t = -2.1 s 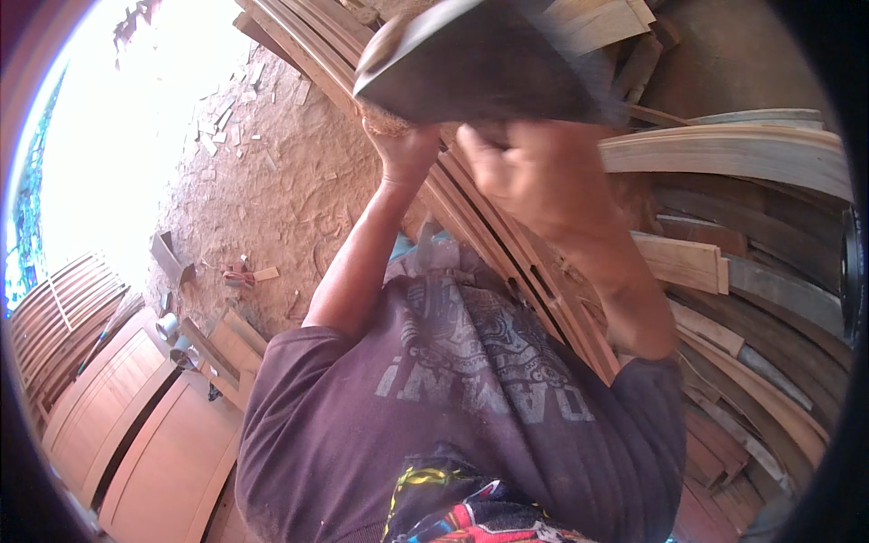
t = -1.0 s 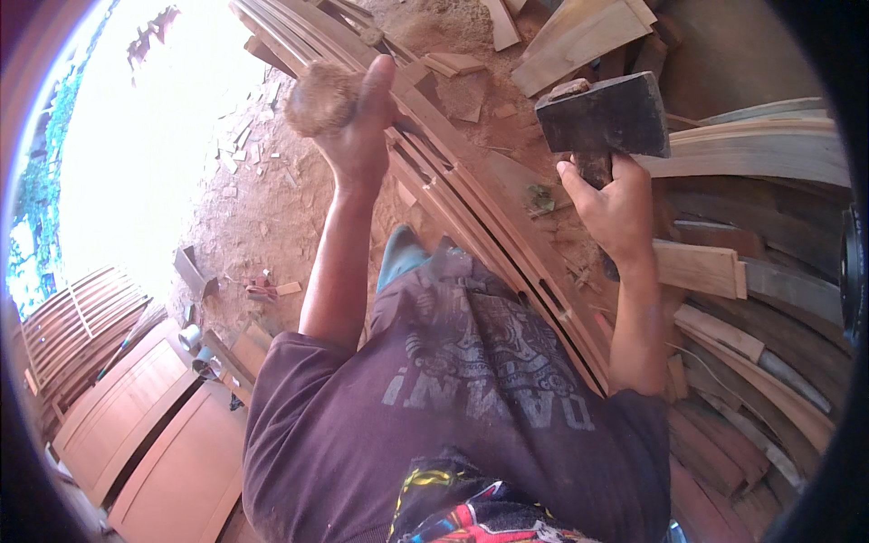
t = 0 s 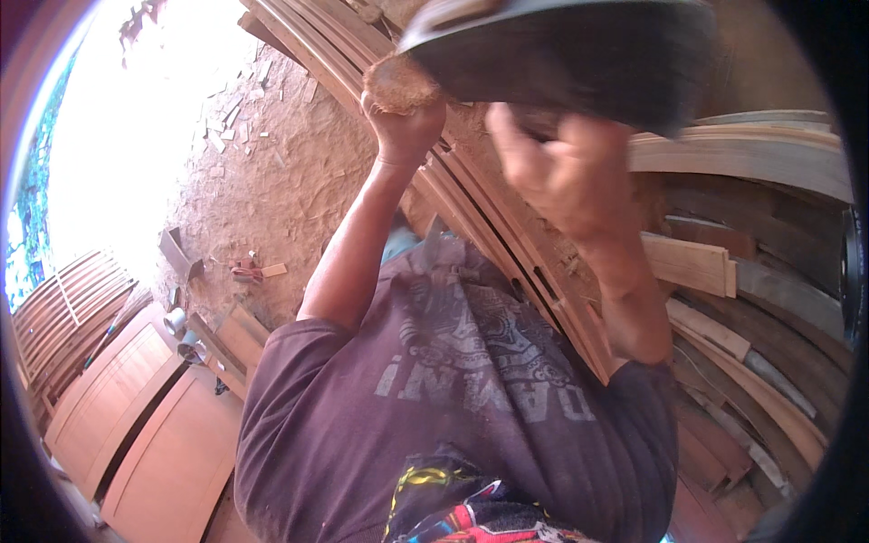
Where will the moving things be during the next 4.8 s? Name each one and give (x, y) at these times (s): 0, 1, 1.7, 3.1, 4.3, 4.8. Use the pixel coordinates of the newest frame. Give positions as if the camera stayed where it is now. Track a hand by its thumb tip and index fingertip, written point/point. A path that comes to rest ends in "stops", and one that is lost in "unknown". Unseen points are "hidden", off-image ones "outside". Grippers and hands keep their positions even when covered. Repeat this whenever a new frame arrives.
short-handled axe with dark steel head: (557, 75) (525, 26) outside (624, 197) (526, 75) (437, 86)
chisel with wide mushroomed wooden handle: (405, 92) (431, 58) (467, 66) (386, 54) (380, 75) (395, 118)
left hand: (442, 73)/(425, 64) (454, 58)/(453, 46) (501, 86)/(500, 59) (428, 47)/(430, 50) (423, 62)/(414, 67) (444, 88)/(428, 76)
right hand: (496, 124)/(512, 109) (447, 66)/(483, 61) (457, 0)/(480, 10) (576, 206)/(584, 213) (512, 133)/(529, 122) (468, 130)/(484, 122)

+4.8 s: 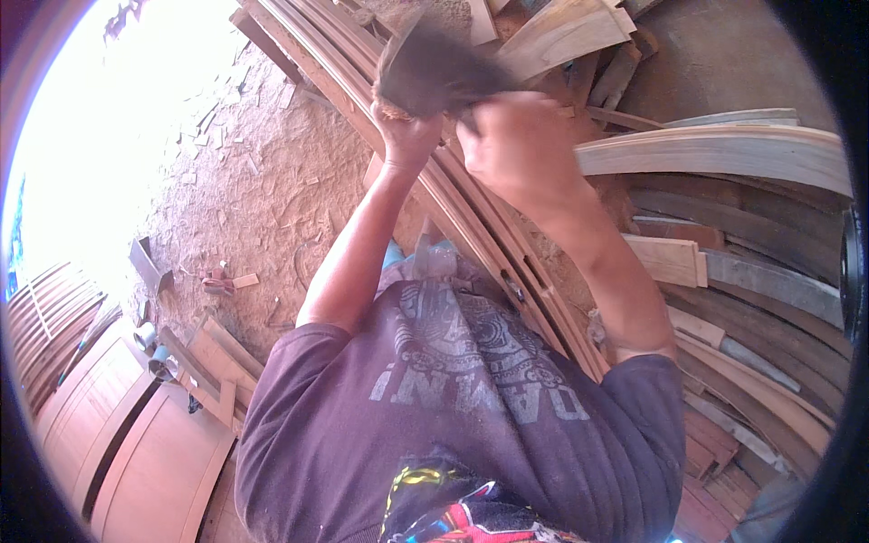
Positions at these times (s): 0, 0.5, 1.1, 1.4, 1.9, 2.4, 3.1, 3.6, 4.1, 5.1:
short-handled axe with dark steel head: (445, 79) (444, 46) (549, 56) (448, 64) (487, 70) (575, 79) (452, 81) (579, 315) (582, 358) (599, 360)
chisel with wide mushroomed wooden handle: (394, 111) (427, 96) (404, 97) (404, 104) (389, 75) (434, 94) (416, 116) (481, 159) (528, 125) (565, 291)
left hand: (443, 84)/(428, 73) (457, 84)/(450, 70) (437, 78)/(427, 80) (445, 83)/(430, 68) (416, 58)/(410, 62) (471, 78)/(457, 80) (462, 99)/(458, 81) (490, 145)/(476, 135) (516, 108)/(513, 117) (550, 297)/(571, 262)
right hand: (472, 120)/(486, 113) (468, 92)/(486, 88) (502, 112)/(520, 101) (470, 116)/(487, 102) (502, 127)/(519, 111) (546, 127)/(561, 119) (472, 128)/(492, 116) (552, 328)/(558, 328) (560, 366)/(566, 368) (577, 362)/(582, 365)

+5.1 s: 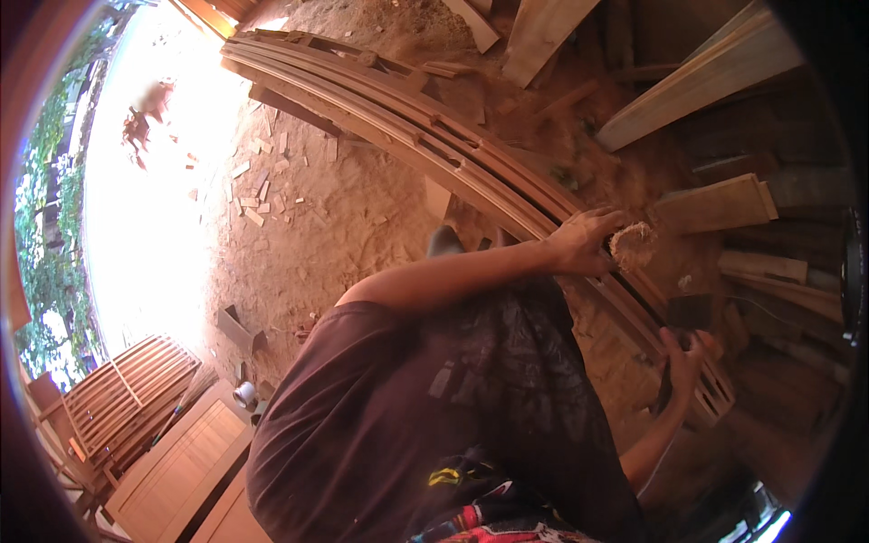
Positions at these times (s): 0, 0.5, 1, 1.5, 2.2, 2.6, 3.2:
short-handled axe with dark steel head: (687, 320) (669, 339) (522, 198) (529, 210) (537, 200) (550, 206) (559, 247)
long narrow chisel with wooden handle: hidden hidden hidden (372, 67) outside (364, 6) (422, 26)
left hand: (620, 264)/(631, 223) (531, 227)/(537, 204) (349, 149)/(345, 143) (375, 70)/(361, 50) outside outside (435, 8)/(450, 5)
right hand: (666, 327)/(672, 330) (631, 304)/(641, 301) (498, 223)/(518, 224) (500, 221)/(521, 225) (503, 210)/(525, 221) (512, 204)/(527, 213) (517, 206)/(534, 216)

